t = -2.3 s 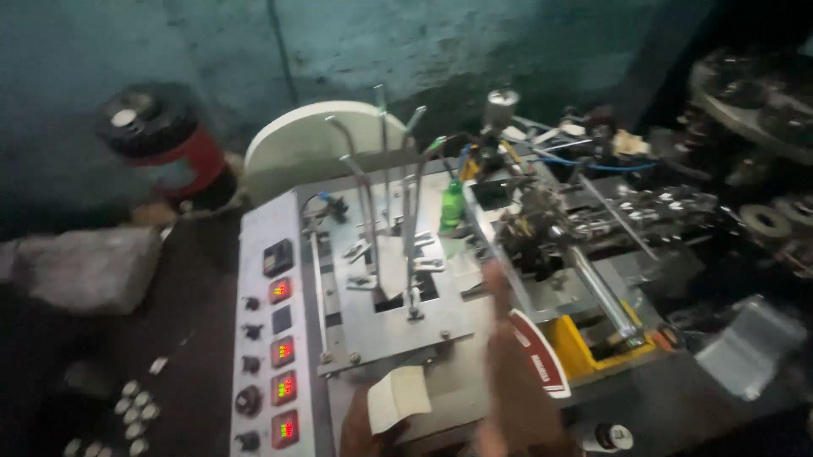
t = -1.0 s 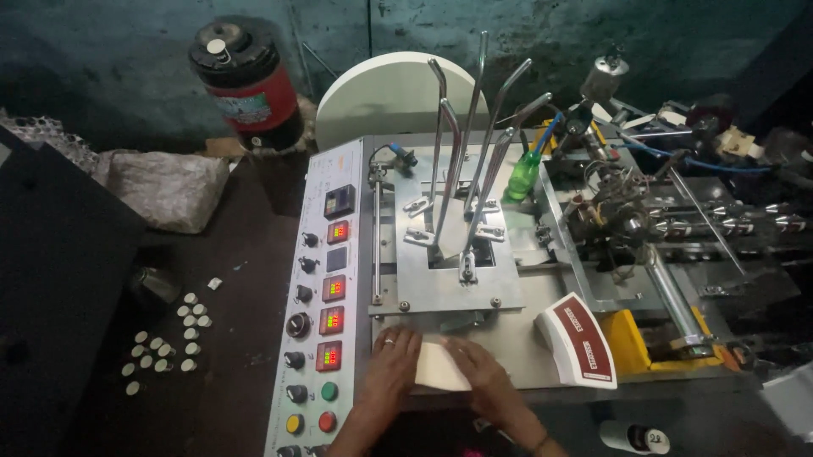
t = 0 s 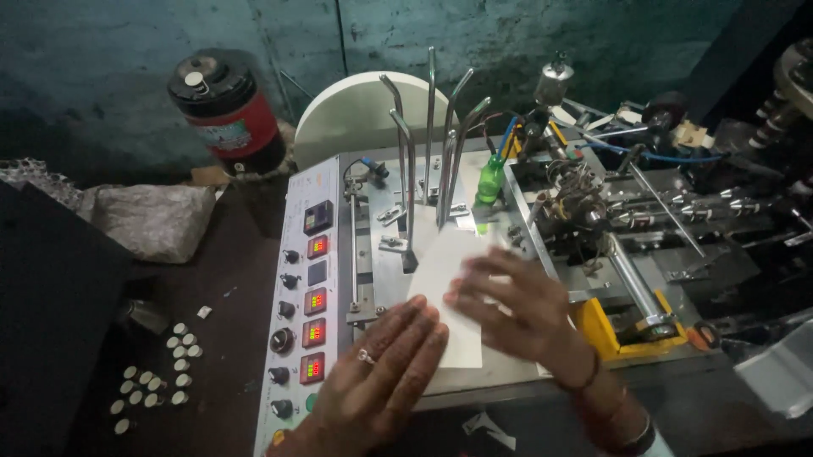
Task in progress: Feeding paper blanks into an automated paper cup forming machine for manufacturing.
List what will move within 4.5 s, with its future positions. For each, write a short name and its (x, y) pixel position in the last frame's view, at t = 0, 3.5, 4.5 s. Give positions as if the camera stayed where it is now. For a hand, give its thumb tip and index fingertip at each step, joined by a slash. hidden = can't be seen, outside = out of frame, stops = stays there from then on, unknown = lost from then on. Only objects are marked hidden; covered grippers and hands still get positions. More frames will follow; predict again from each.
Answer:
stack of white paper blanks: (450, 298) (426, 229) (426, 229)
bunch of red printed cup blanks: (557, 334) (557, 334) (477, 373)
left hand: (425, 356)/(441, 325) (417, 378)/(419, 365) (445, 398)/(435, 342)
right hand: (464, 304)/(456, 279) (621, 422)/(657, 409) (499, 404)/(513, 365)

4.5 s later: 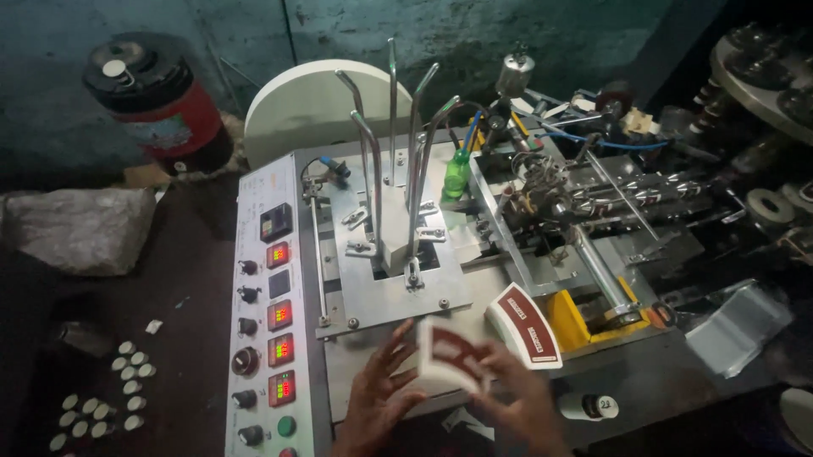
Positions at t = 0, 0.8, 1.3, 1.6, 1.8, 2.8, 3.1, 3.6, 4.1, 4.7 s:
bunch of red printed cup blanks: (451, 359) (419, 390) (397, 353) (424, 369) (403, 364) (381, 365) (373, 365) hidden hidden hidden
bunch of red printed cup blanks: (528, 325) (528, 325) (528, 325) (528, 325) (528, 325) (420, 358) (413, 373) (393, 366) (407, 355) (414, 360)
left hand: (422, 388)/(409, 333) (420, 419)/(414, 364) (405, 361)/(394, 341) (364, 381)/(330, 321) (343, 370)/(330, 337) (400, 312)/(412, 320) (393, 336)/(416, 346) (331, 332)/(378, 344) (310, 327)/(338, 308) (343, 330)/(360, 322)
right hand: (474, 387)/(485, 349) (421, 418)/(413, 383) (425, 379)/(424, 344) (425, 393)/(423, 368) (424, 373)/(426, 356) (445, 393)/(463, 347) (415, 389)/(419, 349) (405, 394)/(399, 371) (421, 380)/(417, 352) (520, 348)/(535, 338)

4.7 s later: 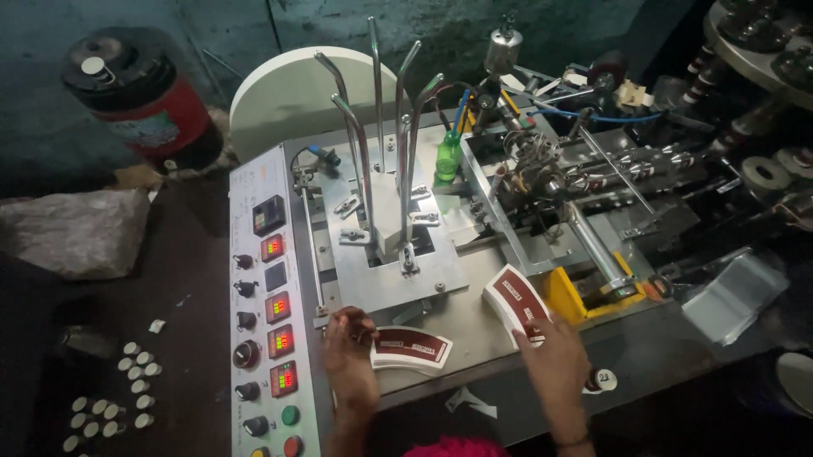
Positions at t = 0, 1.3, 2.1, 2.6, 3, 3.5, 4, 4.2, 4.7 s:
bunch of red printed cup blanks: (520, 303) (400, 346) (408, 355) (408, 355) (408, 355) hidden hidden hidden hidden
bunch of red printed cup blanks: hidden (520, 306) (520, 306) (516, 305) (440, 326) (404, 361) (380, 334) (401, 334) (402, 342)
left hand: (339, 320)/(355, 311) (335, 311)/(389, 316) (315, 320)/(341, 310) (362, 321)/(381, 322) (395, 296)/(412, 298) (349, 341)/(409, 338) (324, 300)/(368, 320) (307, 311)/(342, 292) (317, 318)/(339, 305)
right hand: (517, 333)/(532, 322) (416, 366)/(411, 345) (463, 345)/(461, 330) (516, 332)/(530, 321) (463, 365)/(480, 322) (410, 375)/(416, 338) (408, 353)/(404, 324) (412, 367)/(412, 330) (502, 330)/(512, 318)

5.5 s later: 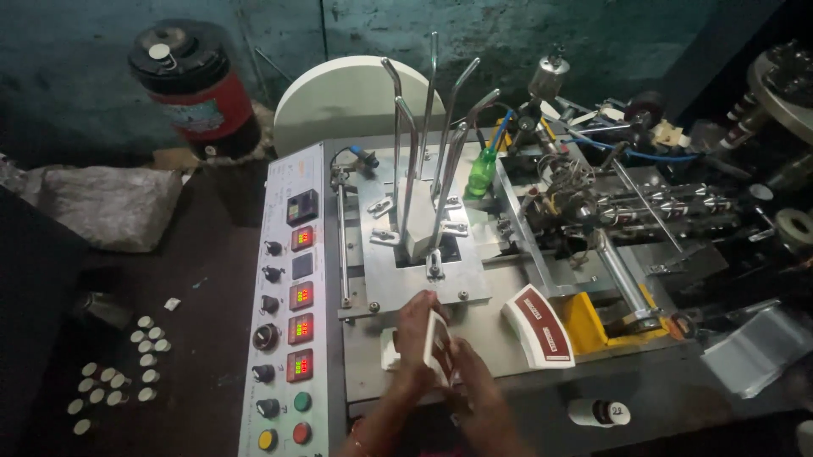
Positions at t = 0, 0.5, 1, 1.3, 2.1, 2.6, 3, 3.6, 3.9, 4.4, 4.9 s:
bunch of red printed cup blanks: (437, 347) (433, 347) (432, 331) (445, 345) (445, 345) hidden hidden hidden hidden hidden hidden
bunch of red printed cup blanks: (542, 325) (542, 325) (542, 325) (542, 325) (492, 324) (439, 356) (417, 332) (446, 346) (446, 346) (446, 346) hidden
bunch of red printed cup blanks: hidden hidden hidden hidden (545, 326) (545, 326) (545, 326) (545, 326) (536, 322) (462, 331) (449, 355)
left hand: (429, 296)/(443, 315) (369, 309)/(421, 324) (344, 303)/(386, 294) (342, 309)/(368, 305) (403, 296)/(423, 302) (381, 324)/(433, 331) (360, 294)/(395, 320) (341, 301)/(365, 300) (347, 300)/(364, 302) (415, 287)/(433, 297) (399, 321)/(445, 334)
right hand: (453, 386)/(464, 340) (431, 380)/(428, 348) (435, 369)/(438, 331) (472, 355)/(474, 336) (493, 366)/(514, 329) (437, 386)/(433, 350) (440, 357)/(434, 331) (481, 351)/(480, 338) (527, 348)/(541, 340) (474, 371)/(495, 331) (433, 387)/(432, 359)

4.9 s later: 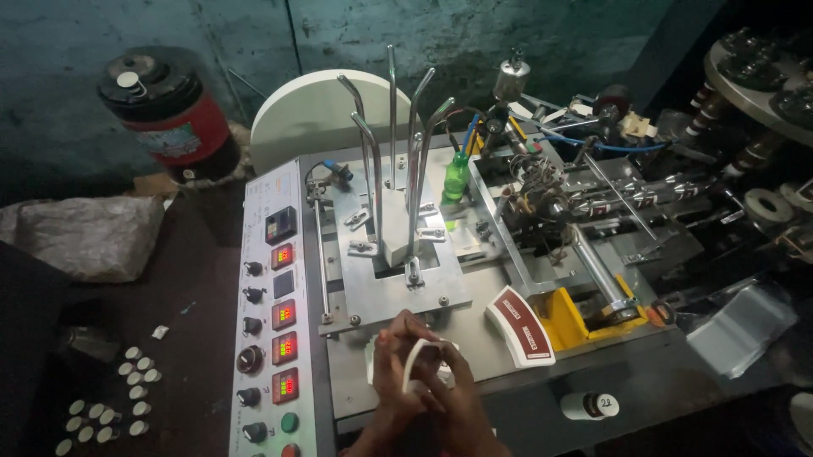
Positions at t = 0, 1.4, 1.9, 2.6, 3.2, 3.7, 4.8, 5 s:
bunch of red printed cup blanks: (423, 363) (408, 345) (419, 345) (419, 345) (419, 345) (419, 345) hidden hidden
bunch of red printed cup blanks: (523, 326) (523, 326) (514, 321) (473, 321) (414, 358) (385, 346) (423, 346) (423, 346)
left hand: (376, 332)/(424, 340) (309, 315)/(333, 304) (325, 317)/(341, 317) (380, 302)/(394, 303) (368, 343)/(416, 339) (340, 311)/(374, 340) (351, 310)/(374, 316) (364, 310)/(385, 318)
right hand: (419, 395)/(414, 367) (425, 373)/(420, 344) (512, 350)/(523, 342) (475, 360)/(496, 324) (417, 393)/(413, 361) (422, 370)/(408, 350) (513, 354)/(529, 344) (521, 353)/(537, 343)

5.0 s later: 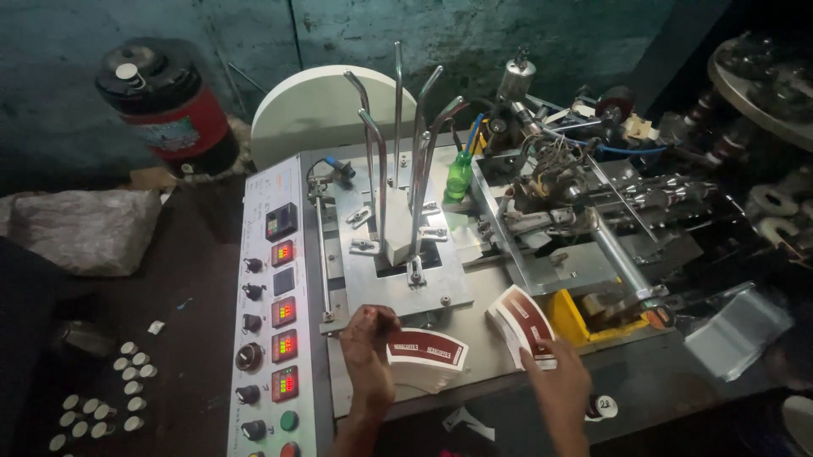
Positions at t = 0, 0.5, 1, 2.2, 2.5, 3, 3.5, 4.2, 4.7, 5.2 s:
bunch of red printed cup blanks: (523, 326) (497, 325) (429, 368) (425, 343) (425, 343) hidden hidden hidden hidden hidden
bunch of red printed cup blanks: hidden hidden (529, 329) (514, 314) (513, 322) (424, 340) (420, 358) (420, 336) (429, 344) (429, 344)
left hand: (367, 311)/(388, 319) (405, 302)/(420, 309) (395, 345)/(437, 334) (310, 314)/(346, 301) (336, 310)/(368, 310) (400, 301)/(421, 305) (360, 331)/(416, 338) (331, 310)/(377, 301) (330, 306)/(359, 300) (350, 303)/(379, 308)
right hand: (523, 354)/(539, 344) (497, 364)/(515, 335) (430, 392)/(433, 357) (496, 339)/(503, 332) (511, 352)/(524, 347) (450, 378)/(465, 331) (421, 388)/(411, 357) (435, 367)/(434, 331) (507, 346)/(514, 329) (521, 352)/(539, 337)

